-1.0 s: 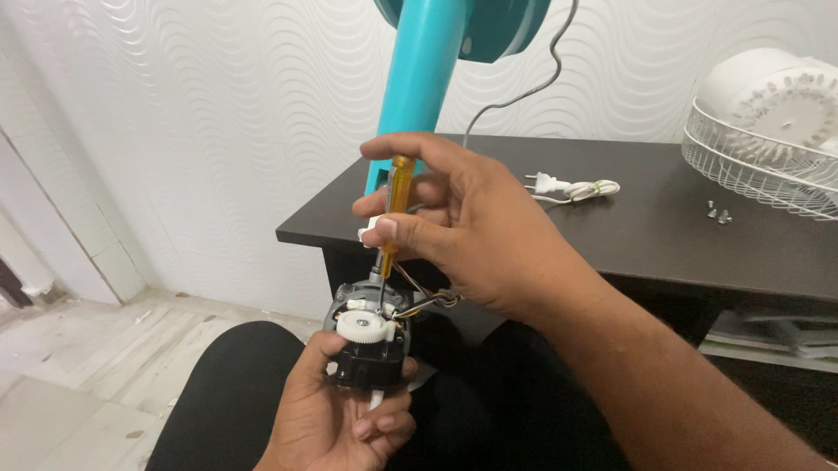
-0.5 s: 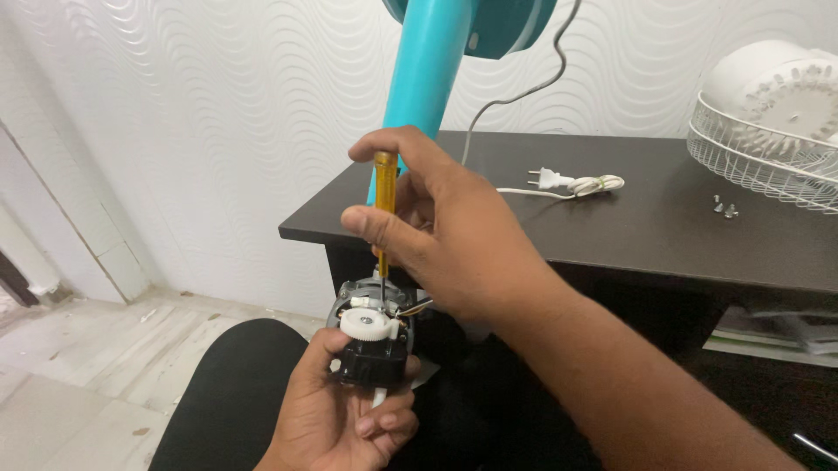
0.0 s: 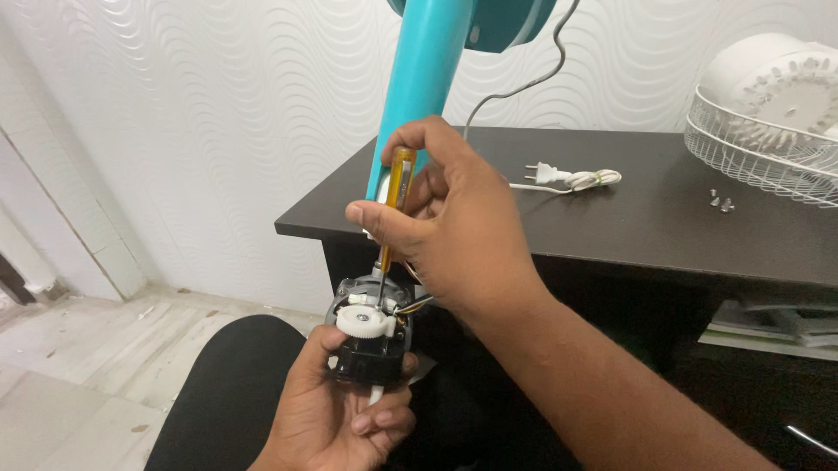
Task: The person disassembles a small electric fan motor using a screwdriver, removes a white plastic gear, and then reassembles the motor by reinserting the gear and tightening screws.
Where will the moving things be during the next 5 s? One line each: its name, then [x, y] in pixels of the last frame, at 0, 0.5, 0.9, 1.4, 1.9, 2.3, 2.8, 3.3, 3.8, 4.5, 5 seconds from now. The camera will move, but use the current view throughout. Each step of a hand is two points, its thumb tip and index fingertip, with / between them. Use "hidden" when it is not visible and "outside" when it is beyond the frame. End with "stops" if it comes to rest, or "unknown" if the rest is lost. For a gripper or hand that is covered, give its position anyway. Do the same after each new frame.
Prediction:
yellow-handled screwdriver: [394, 216] [379, 215] [393, 216] [381, 209] [377, 206] [367, 207] [366, 203] [386, 202] [381, 204] [370, 200] [387, 195]
left hand: [354, 328]/[389, 321] [351, 330]/[392, 320] [346, 328]/[389, 321] [344, 324]/[384, 319] [342, 322]/[382, 316] [343, 322]/[380, 315] [341, 319]/[378, 312] [343, 319]/[380, 307] [340, 319]/[379, 310] [342, 319]/[378, 311] [328, 308]/[382, 309]
right hand: [355, 214]/[382, 160] [362, 243]/[362, 129] [354, 245]/[375, 152] [365, 196]/[354, 138] [345, 200]/[358, 147] [340, 205]/[338, 143] [336, 218]/[345, 150] [363, 198]/[357, 128] [347, 210]/[368, 139] [350, 213]/[355, 129] [372, 201]/[396, 125]

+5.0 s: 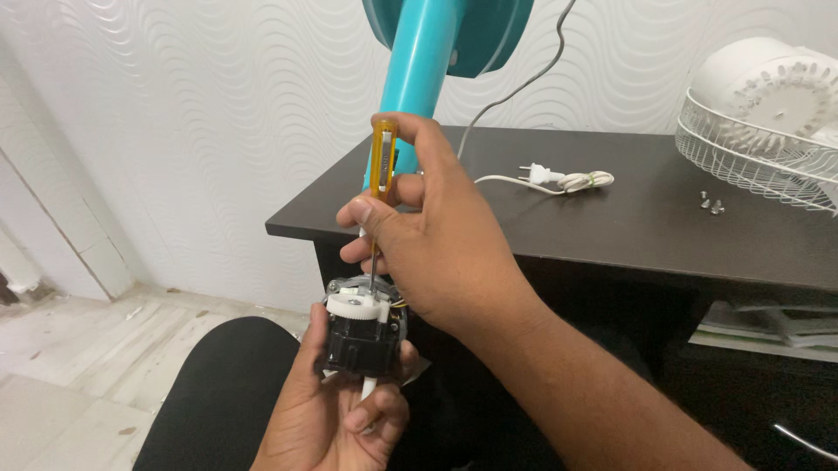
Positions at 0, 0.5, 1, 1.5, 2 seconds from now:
yellow-handled screwdriver: [378, 196] [390, 199] [586, 179] [585, 201] [587, 203]
black fan motor with white gear: [363, 330] [362, 331] [362, 332] [364, 328] [347, 323]
left hand: [319, 311]/[374, 311] [303, 316]/[381, 310] [309, 311]/[376, 307] [302, 315]/[379, 315] [297, 303]/[352, 305]
right hand: [363, 202]/[388, 125] [370, 198]/[407, 129] [583, 185]/[597, 180] [595, 210]/[610, 191] [603, 216]/[601, 200]

